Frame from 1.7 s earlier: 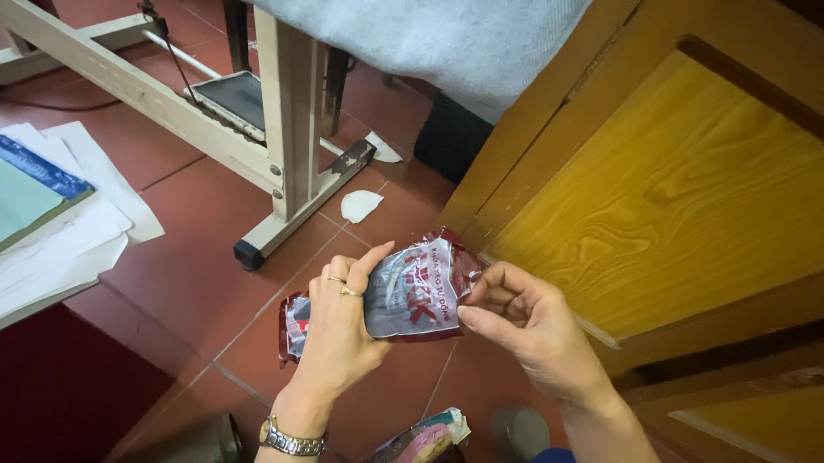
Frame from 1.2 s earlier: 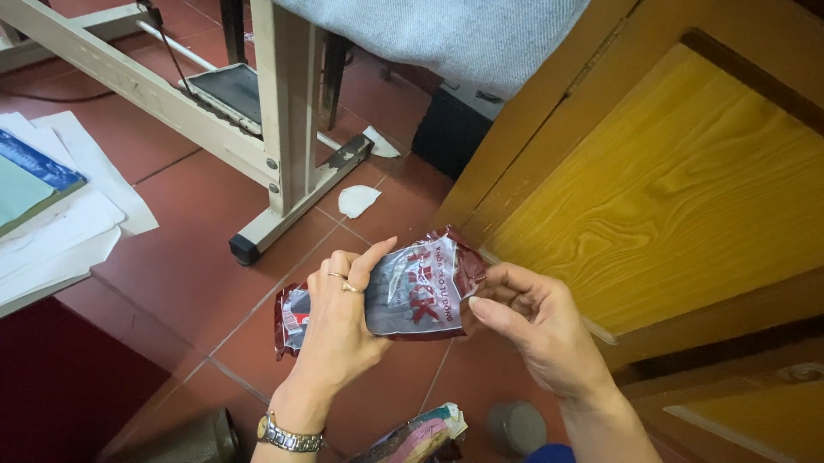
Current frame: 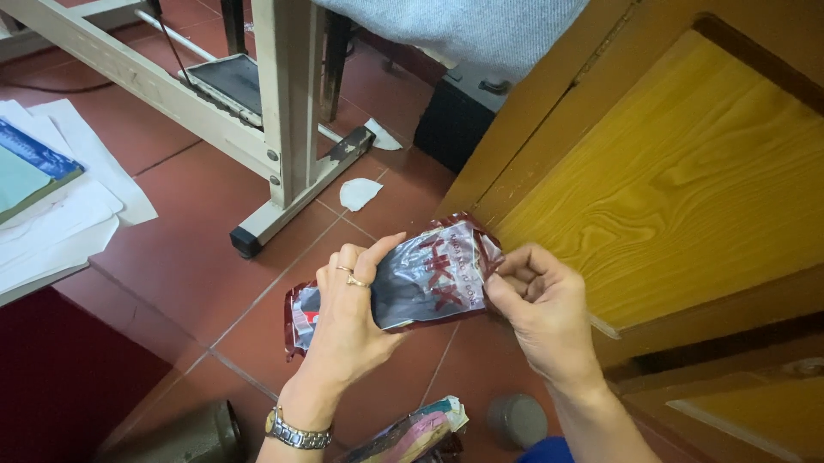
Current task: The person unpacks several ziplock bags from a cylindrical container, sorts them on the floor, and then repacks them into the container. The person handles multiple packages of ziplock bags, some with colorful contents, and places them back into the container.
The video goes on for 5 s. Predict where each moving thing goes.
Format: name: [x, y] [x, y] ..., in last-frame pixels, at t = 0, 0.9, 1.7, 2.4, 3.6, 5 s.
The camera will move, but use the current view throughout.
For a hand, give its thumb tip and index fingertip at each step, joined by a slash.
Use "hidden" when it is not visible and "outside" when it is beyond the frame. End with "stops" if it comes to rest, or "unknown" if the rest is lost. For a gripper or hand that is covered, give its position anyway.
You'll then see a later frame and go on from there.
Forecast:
maroon HKK packet of grey zippers: [393, 286] [371, 291] [353, 299] [385, 274] [449, 63] [358, 364]
left hand: [415, 321]/[402, 236] [394, 309]/[396, 233] [401, 314]/[407, 237] [417, 313]/[423, 298] [445, 170]/[496, 165] [360, 362]/[342, 366]
right hand: [490, 285]/[492, 276] [470, 313]/[452, 295] [442, 303]/[444, 314] [512, 240]/[514, 186] outside [481, 371]/[483, 369]

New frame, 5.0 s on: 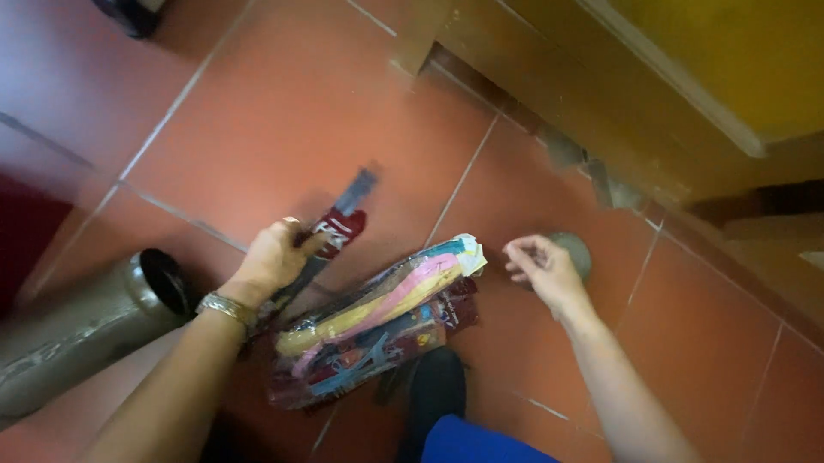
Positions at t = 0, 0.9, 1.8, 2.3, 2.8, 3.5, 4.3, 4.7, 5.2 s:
maroon HKK packet of grey zippers: [306, 264] [253, 237] stops
clear bag of pink and yellow zippers: [380, 302] [417, 286] [452, 272] [453, 249] [351, 224] [282, 301] stops
clear printed bag of red and blue zippers: [360, 365] [360, 365] [360, 365] [360, 365] [360, 365] [398, 315] [389, 296] [339, 268] [319, 296]
maroon HKK packet of beige zippers: [453, 306] [453, 306] [453, 306] [453, 306] [453, 306] [420, 337] [423, 300] [455, 273] [421, 234]
left hand: [331, 241]/[305, 245] [398, 283]/[393, 274] [411, 276]/[405, 261] [407, 294]/[404, 252] [353, 253]/[354, 228] [412, 301]/[392, 316] [395, 277]/[388, 293] [356, 252]/[346, 250] [404, 255]/[402, 233]
right hand: [509, 250]/[510, 246] [509, 247]/[512, 239] [502, 256]/[525, 222] [491, 247]/[508, 224] [479, 290]/[478, 289] [489, 272]/[475, 261] [461, 278]/[452, 264] [469, 282]/[463, 273] [501, 257]/[488, 241]

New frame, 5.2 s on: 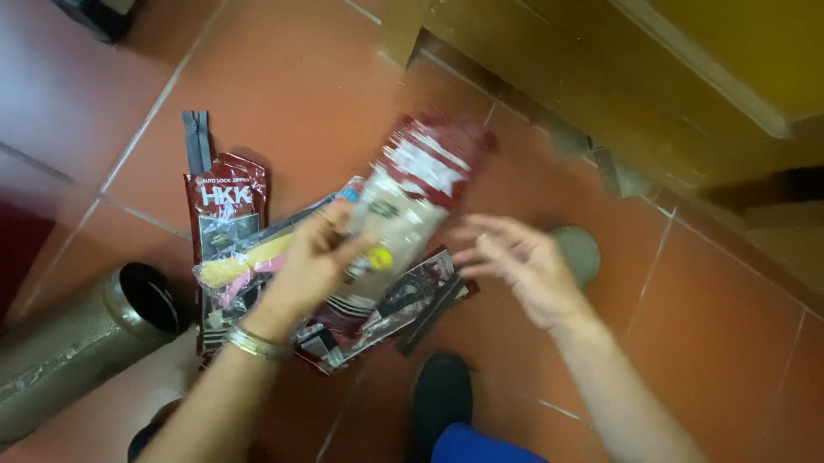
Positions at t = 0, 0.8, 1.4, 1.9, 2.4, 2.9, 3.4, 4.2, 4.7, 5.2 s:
maroon HKK packet of beige zippers: [397, 221] [337, 218] [345, 215] [367, 251] [365, 211] hidden hidden hidden hidden hidden
loose dark grey zipper: [433, 315] [438, 309] [419, 305] [406, 316] stops
left hand: [379, 245]/[376, 222] [327, 226]/[322, 213] [326, 238]/[323, 219] [356, 262]/[360, 246] [338, 213]/[346, 209] unknown
right hand: [485, 239]/[472, 224] [451, 302]/[466, 303] [449, 286]/[454, 290] [469, 207]/[458, 199] [503, 213]/[485, 204] unknown

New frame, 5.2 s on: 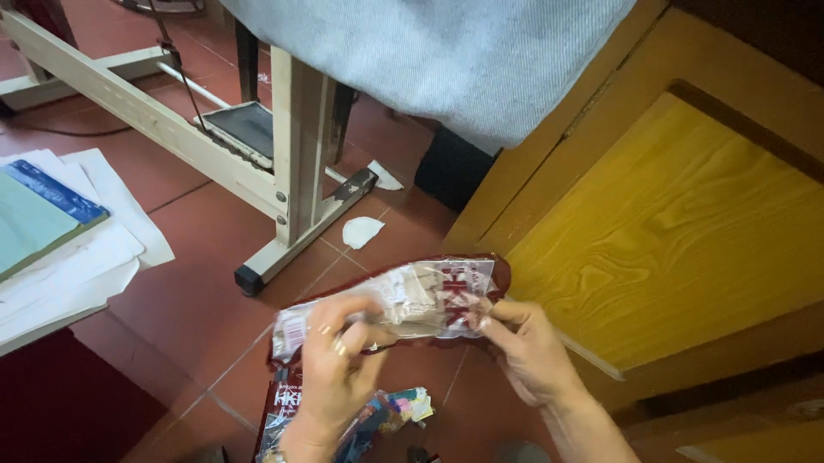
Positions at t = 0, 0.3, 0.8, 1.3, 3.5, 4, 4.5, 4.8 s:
maroon HKK packet of beige zippers: [393, 306] [447, 328] [393, 356] [395, 362] [425, 146] [402, 162] [406, 198] [445, 257]
left hand: [389, 353]/[388, 341] [388, 348]/[385, 290] [410, 352]/[396, 344] [403, 333]/[395, 344] unknown
right hand: [475, 324]/[464, 313] [471, 341]/[452, 325] [466, 348]/[452, 330] [465, 358]/[448, 341] outside outside outside [578, 73]/[550, 62]

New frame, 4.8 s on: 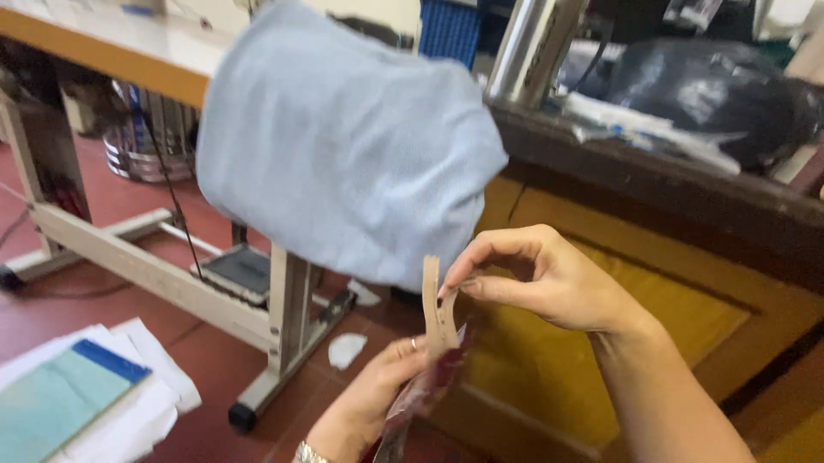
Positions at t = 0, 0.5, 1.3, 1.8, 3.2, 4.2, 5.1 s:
maroon HKK packet of beige zippers: [418, 399] [429, 462] outside outside outside outside outside
left hand: [432, 351]/[452, 359] [407, 443]/[410, 441] outside outside outside outside outside
right hand: [468, 292]/[453, 289] [499, 435]/[474, 400] outside outside outside outside outside

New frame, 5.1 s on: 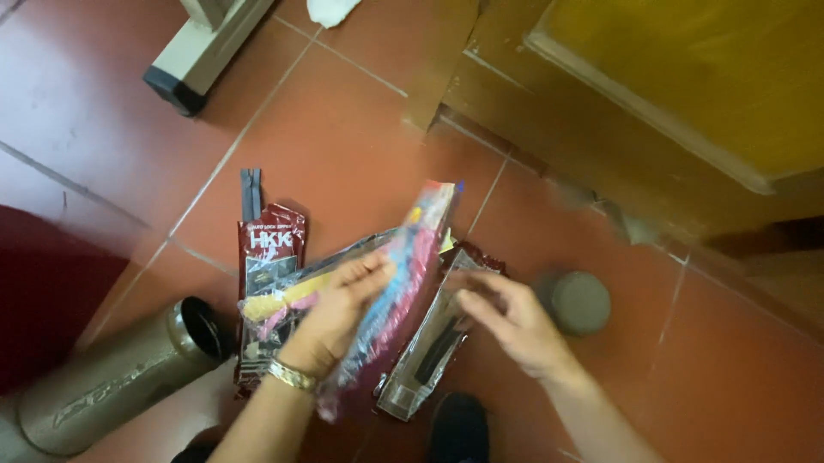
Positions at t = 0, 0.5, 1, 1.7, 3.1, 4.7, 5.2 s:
clear printed bag of red and blue zippers: [390, 296] [404, 322] [423, 300] [426, 285] [495, 254] hidden hidden
left hand: [389, 275]/[398, 267] [432, 301]/[445, 320] [413, 297]/[440, 298] [435, 330]/[440, 292] [451, 308]/[452, 280] unknown
right hand: [465, 303]/[451, 284] [451, 287]/[452, 270] [476, 286]/[478, 268] [476, 300]/[469, 270] [697, 203]/[643, 190] unknown

